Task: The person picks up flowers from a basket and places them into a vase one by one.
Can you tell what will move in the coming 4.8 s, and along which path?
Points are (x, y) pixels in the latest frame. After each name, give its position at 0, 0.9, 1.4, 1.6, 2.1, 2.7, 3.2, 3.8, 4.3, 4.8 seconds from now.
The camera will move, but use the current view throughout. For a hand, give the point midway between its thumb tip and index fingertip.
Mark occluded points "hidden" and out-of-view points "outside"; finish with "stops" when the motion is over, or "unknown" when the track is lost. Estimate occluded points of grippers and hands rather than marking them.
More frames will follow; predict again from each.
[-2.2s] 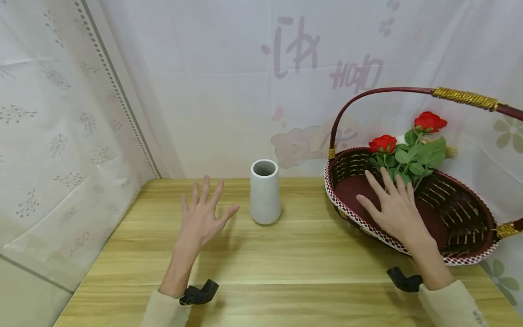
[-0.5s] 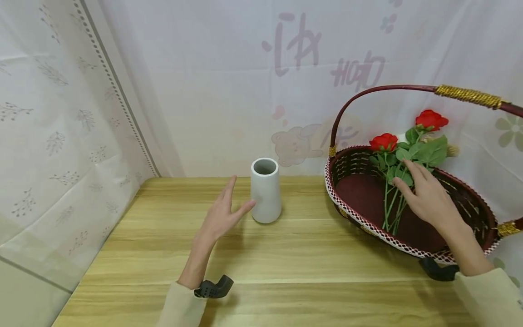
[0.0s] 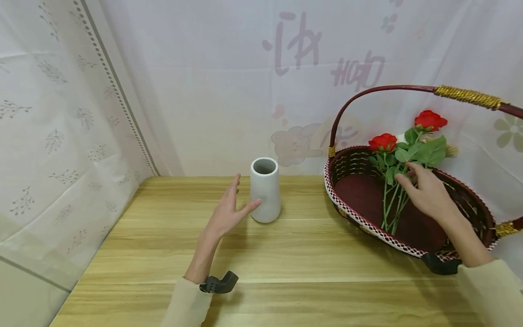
red rose with stem: (387, 165) (387, 165) (387, 165) (387, 165) (383, 166) (386, 165) (388, 162) (397, 152) (401, 147) (397, 146)
left hand: (242, 187) (248, 185) (255, 184) (257, 183) stops
right hand: (397, 169) (390, 180) (387, 189) (386, 190) (382, 191) (382, 188) (381, 182) (392, 165) (390, 161) (385, 157)

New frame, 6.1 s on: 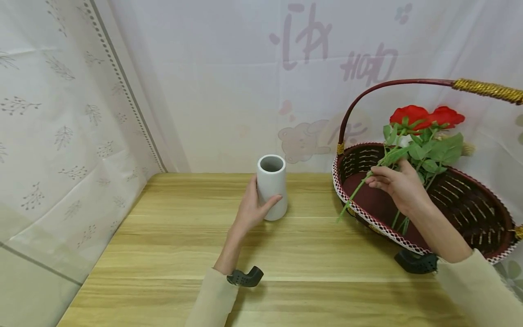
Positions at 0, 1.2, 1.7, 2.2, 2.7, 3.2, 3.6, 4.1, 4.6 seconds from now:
red rose with stem: (394, 153) (349, 143) (333, 135) (318, 120) (305, 105) (291, 89) (282, 78) (274, 77) (263, 90)
right hand: (374, 159) (335, 165) (324, 158) (311, 148) (297, 128) (283, 112) (273, 100) (264, 101) (259, 118)

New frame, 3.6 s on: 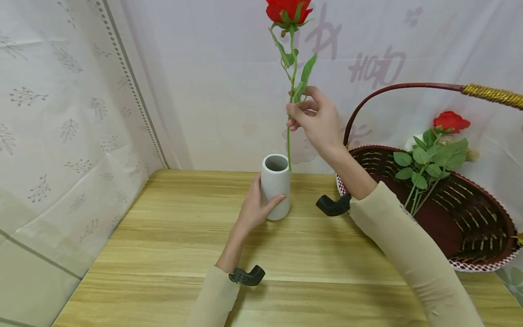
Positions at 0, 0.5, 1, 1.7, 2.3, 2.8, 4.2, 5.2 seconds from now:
red rose with stem: (293, 77) (285, 76) (273, 89) (265, 100) (266, 105) (265, 108) (259, 123) (250, 135)
right hand: (283, 99) (273, 100) (267, 116) (264, 132) (266, 139) (266, 143) (266, 154) (265, 162)

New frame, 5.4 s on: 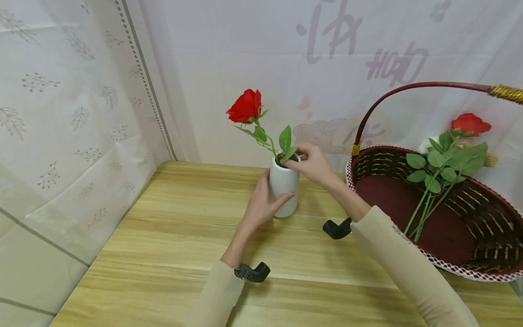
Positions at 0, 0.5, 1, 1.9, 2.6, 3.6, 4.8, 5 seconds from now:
right hand: (276, 158) (283, 156) (290, 159) (316, 170) (351, 165) (408, 150) (438, 171) (434, 174)

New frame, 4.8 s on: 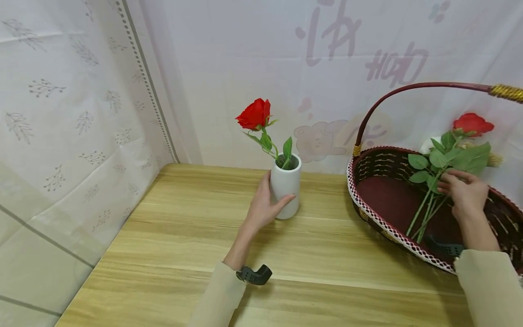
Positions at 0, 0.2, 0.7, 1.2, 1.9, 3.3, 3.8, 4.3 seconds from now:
red rose with stem: (445, 162) (445, 162) (446, 162) (447, 161) (445, 153) (448, 157) (444, 153) (425, 151)
right hand: (440, 172) (436, 175) (431, 179) (429, 178) (429, 169) (445, 160) (432, 161) (415, 160)

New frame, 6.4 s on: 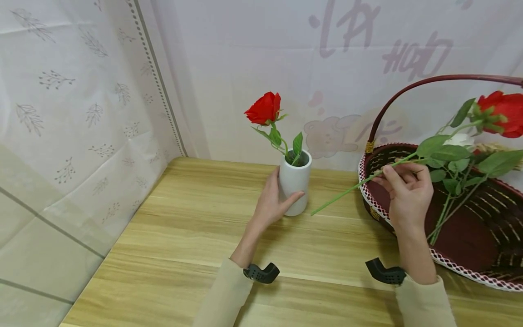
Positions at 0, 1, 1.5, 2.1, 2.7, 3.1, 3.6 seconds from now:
red rose with stem: (422, 152) (410, 137) (403, 130) (420, 129) (426, 134) (434, 135) (407, 124)
right hand: (389, 167) (375, 155) (365, 149) (383, 141) (391, 140) (403, 141) (360, 139)

